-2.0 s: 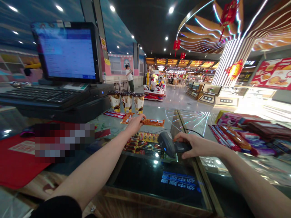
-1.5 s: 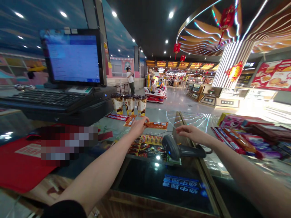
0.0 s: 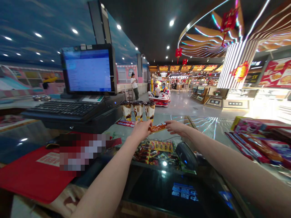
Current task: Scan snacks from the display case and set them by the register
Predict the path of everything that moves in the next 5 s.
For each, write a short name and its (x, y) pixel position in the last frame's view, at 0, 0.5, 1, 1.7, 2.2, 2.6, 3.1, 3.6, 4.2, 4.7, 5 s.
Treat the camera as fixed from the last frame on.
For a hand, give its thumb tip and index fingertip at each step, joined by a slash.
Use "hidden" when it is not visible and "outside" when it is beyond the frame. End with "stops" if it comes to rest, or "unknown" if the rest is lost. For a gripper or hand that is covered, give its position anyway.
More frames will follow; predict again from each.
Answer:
orange snack packet: (159, 128) (149, 130) (147, 129) (147, 127) stops
orange snack packet: (266, 151) (266, 151) (266, 151) (266, 151) (266, 151) (266, 151) (266, 151) (266, 151) (266, 151) (266, 151) (261, 139)
left hand: (150, 132)/(151, 127) (145, 137)/(144, 133) (146, 136)/(144, 131) (144, 138)/(148, 135) (143, 137)/(147, 133) (139, 134)/(143, 131) (135, 130)/(139, 124) (157, 120)/(158, 116) (207, 121)/(205, 116) (243, 129)/(241, 124) (241, 131)/(245, 126)
right hand: (165, 128)/(162, 126) (154, 128)/(151, 127) (150, 129)/(147, 128) (153, 131)/(146, 132) (154, 131)/(149, 132) (163, 132)/(156, 128) (182, 134)/(173, 129) (217, 138)/(203, 130) (273, 149)/(255, 139) outside/(271, 145) (273, 151)/(265, 142)

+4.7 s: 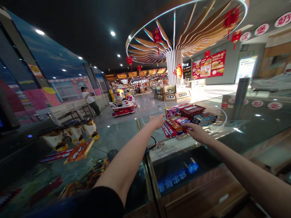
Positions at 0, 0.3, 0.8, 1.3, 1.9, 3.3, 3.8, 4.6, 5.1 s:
black handheld barcode scanner: (114, 156) (114, 156) (114, 156) (114, 156) (114, 156) (114, 156) (114, 156) (114, 156) (98, 170)
orange snack packet: (175, 126) (174, 125) (173, 125) (170, 125) (157, 125) (117, 144) (119, 146) (115, 144) (116, 144)
left hand: (165, 121)/(165, 117) (166, 123)/(169, 118) (165, 123)/(169, 121) (162, 124)/(165, 123) (148, 126)/(151, 124) (112, 152)/(112, 142) (113, 153)/(113, 146) (109, 151)/(109, 144) (110, 153)/(112, 144)
right hand: (187, 130)/(179, 126) (181, 130)/(178, 125) (176, 131)/(179, 128) (176, 130)/(175, 125) (164, 128)/(162, 125) (127, 143)/(122, 140) (129, 143)/(124, 142) (131, 170)/(124, 154) (132, 167)/(127, 159)

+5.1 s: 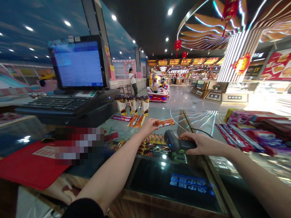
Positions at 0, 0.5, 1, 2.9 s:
left hand: (158, 129)/(160, 122) (155, 126)/(160, 121) (154, 125)/(161, 121) (163, 131)/(161, 125)
right hand: (188, 153)/(180, 142) (185, 152)/(176, 141) (185, 153)/(177, 142) (172, 126)/(169, 126)

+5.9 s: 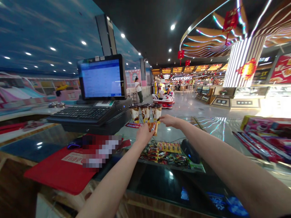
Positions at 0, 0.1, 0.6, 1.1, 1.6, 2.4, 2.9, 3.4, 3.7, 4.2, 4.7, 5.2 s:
long red candy stick pack: (250, 146) (250, 146) (250, 146) (250, 146) (250, 146) (250, 146) (250, 146) (248, 136) (245, 136) (229, 135) (213, 131) (200, 130)
left hand: (153, 131)/(149, 129) (154, 130)/(149, 129) (157, 129)/(149, 128) (151, 124)/(150, 123) (165, 123)/(165, 122) (210, 123)/(211, 124) (231, 126)/(233, 127) (235, 133)/(238, 125) (228, 132)/(234, 126) (210, 131)/(216, 131) (198, 130)/(199, 127) (186, 129)/(186, 127)

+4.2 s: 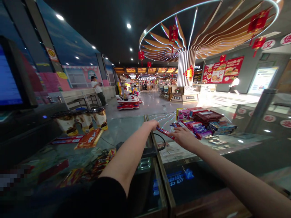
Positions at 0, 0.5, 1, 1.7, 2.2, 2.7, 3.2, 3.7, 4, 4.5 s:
black handheld barcode scanner: (145, 152) (145, 152) (145, 152) (145, 152) (145, 152) (145, 152) (138, 158) (138, 157) (141, 154) (141, 151)
long red candy stick pack: (164, 132) (153, 132) (141, 133) (119, 141) (119, 145) (121, 146) (123, 144) (121, 142) (120, 140) (119, 140)
left hand: (154, 131)/(159, 129) (144, 133)/(146, 130) (133, 135)/(134, 132) (112, 144)/(113, 142) (113, 149)/(115, 144) (118, 148)/(122, 143) (115, 148)/(119, 145) (113, 146)/(116, 143) stops
right hand: (174, 138)/(168, 136) (166, 137)/(159, 135) (155, 134)/(149, 135) (138, 139)/(133, 139) (138, 141)/(134, 141) (135, 138)/(133, 140) (139, 171)/(136, 153) (143, 164)/(138, 152) (147, 160)/(142, 151) (147, 157)/(143, 148)

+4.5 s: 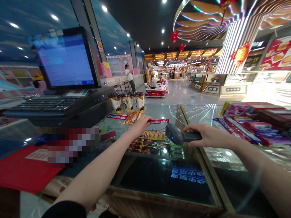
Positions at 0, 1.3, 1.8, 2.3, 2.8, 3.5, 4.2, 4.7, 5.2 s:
black handheld barcode scanner: (181, 136) (173, 141) (172, 144) stops
long red candy stick pack: (158, 121) (158, 119) (153, 116) (146, 116) (124, 115) (116, 120) (118, 119) (117, 119) (120, 120)
left hand: (150, 124)/(153, 122) (149, 122)/(152, 120) (142, 118)/(146, 115) (135, 118)/(139, 116) (114, 117)/(118, 115) (107, 123)/(111, 122) (110, 123)/(112, 120) (110, 122)/(110, 122) (114, 120)/(116, 119)
right hand: (189, 143)/(183, 134) (180, 146)/(174, 136) (178, 128)/(173, 127) (155, 117)/(154, 114) (130, 119)/(129, 116) (122, 125)/(122, 124) (122, 126)/(122, 125) (122, 126)/(122, 124) (127, 124)/(127, 123)

